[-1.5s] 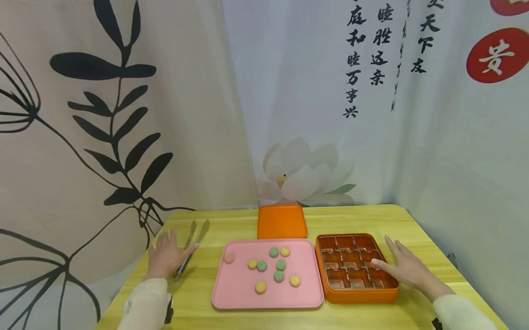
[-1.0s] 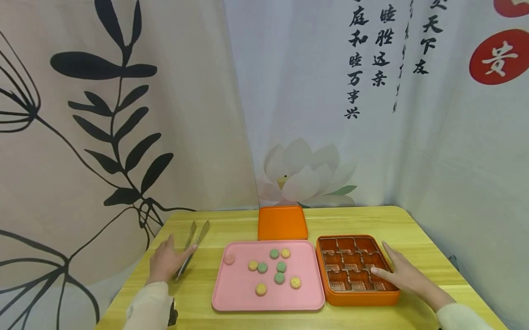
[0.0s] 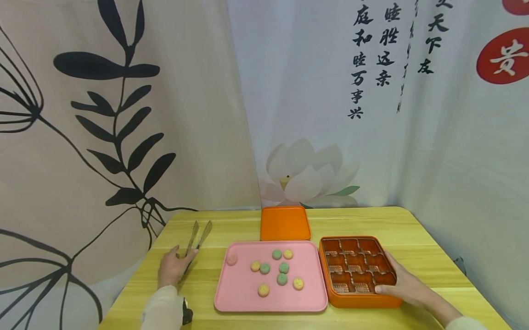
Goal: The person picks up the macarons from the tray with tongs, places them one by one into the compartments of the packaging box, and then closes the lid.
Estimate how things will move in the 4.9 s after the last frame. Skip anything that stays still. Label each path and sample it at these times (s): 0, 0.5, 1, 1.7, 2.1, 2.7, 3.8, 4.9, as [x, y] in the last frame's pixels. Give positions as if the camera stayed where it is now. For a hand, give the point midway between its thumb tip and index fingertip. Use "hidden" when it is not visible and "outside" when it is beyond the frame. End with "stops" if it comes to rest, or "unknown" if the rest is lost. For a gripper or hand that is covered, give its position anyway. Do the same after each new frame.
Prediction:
metal tongs: [193, 247] [194, 246] [194, 245] [194, 243] [189, 237] [200, 239] [230, 286] [233, 291]
left hand: [182, 248] [185, 251] [187, 253] [186, 252] [181, 248] [186, 248] [212, 292] [216, 302]

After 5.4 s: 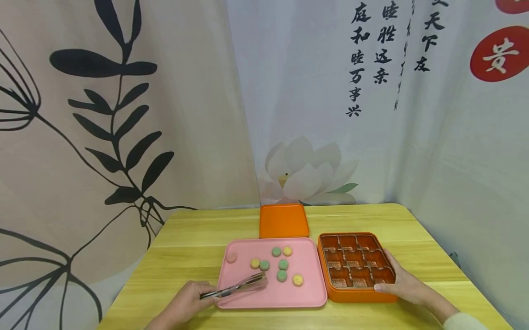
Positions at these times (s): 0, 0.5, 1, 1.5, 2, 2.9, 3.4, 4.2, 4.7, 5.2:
metal tongs: [235, 287] [237, 283] [259, 267] [300, 260] [315, 267] [273, 251] [266, 278] [272, 283] stops
yellow macaron: [262, 280] [264, 275] [287, 262] [327, 256] [339, 284] stops
left hand: [217, 297] [219, 293] [241, 277] [280, 267] [293, 274] [257, 261] [248, 286] [255, 291] stops

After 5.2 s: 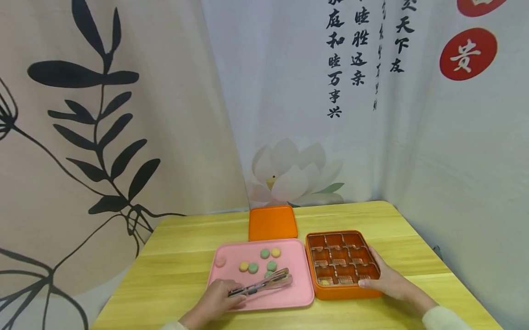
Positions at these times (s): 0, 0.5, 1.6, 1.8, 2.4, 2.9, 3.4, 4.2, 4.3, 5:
metal tongs: [260, 285] [261, 278] [318, 264] [320, 263] [297, 249] [252, 258] [238, 279] stops
yellow macaron: [286, 278] [286, 269] [345, 262] [344, 280] stops
left hand: [242, 296] [244, 289] [297, 275] [299, 273] [278, 259] [235, 269] [221, 289] stops

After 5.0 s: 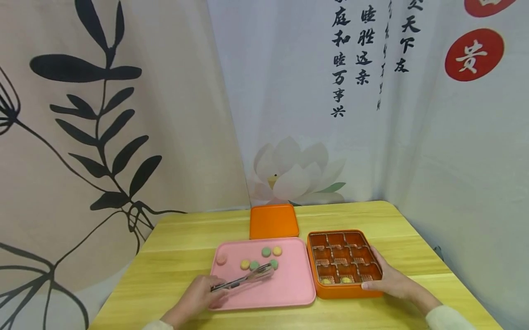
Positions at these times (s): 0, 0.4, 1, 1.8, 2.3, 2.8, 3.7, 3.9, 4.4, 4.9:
metal tongs: [242, 280] [250, 272] [288, 258] [332, 258] [342, 263] [336, 256] [282, 241] [268, 242] [225, 248] [208, 261]
green macaron: [268, 270] [275, 264] [314, 251] [358, 253] [367, 260] [367, 278] stops
left hand: [225, 290] [233, 282] [270, 267] [310, 268] [320, 270] [314, 265] [268, 253] [253, 254] [215, 258] [196, 274]

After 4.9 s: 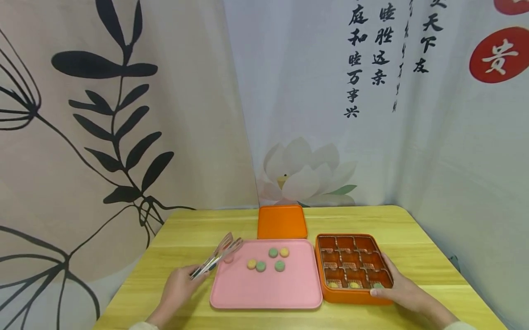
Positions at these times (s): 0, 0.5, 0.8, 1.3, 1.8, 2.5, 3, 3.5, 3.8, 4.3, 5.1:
metal tongs: [215, 258] [212, 266] [214, 269] [215, 271] [215, 268] [250, 251] [285, 244] [303, 253] [308, 256] [302, 250] [267, 240]
pink macaron: [228, 258] [228, 258] [228, 258] [228, 258] [232, 253] [269, 236] [304, 233] [324, 243] [329, 247] [329, 265] [329, 265]
left hand: [203, 271] [198, 280] [199, 282] [199, 285] [200, 282] [236, 264] [269, 257] [285, 265] [289, 271] [284, 262] [253, 251]

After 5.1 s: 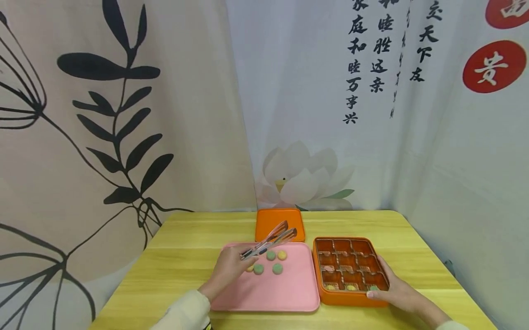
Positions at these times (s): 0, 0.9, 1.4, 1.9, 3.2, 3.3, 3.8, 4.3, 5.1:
metal tongs: [268, 242] [233, 254] [223, 272] [224, 275] [228, 269] [229, 267] [253, 256] [308, 253] [324, 252]
yellow macaron: [250, 269] [250, 269] [250, 269] [250, 269] [249, 256] [251, 253] [275, 244] [329, 245] [346, 266]
left hand: [254, 253] [218, 266] [209, 285] [209, 288] [212, 281] [214, 279] [239, 268] [289, 266] [305, 266]

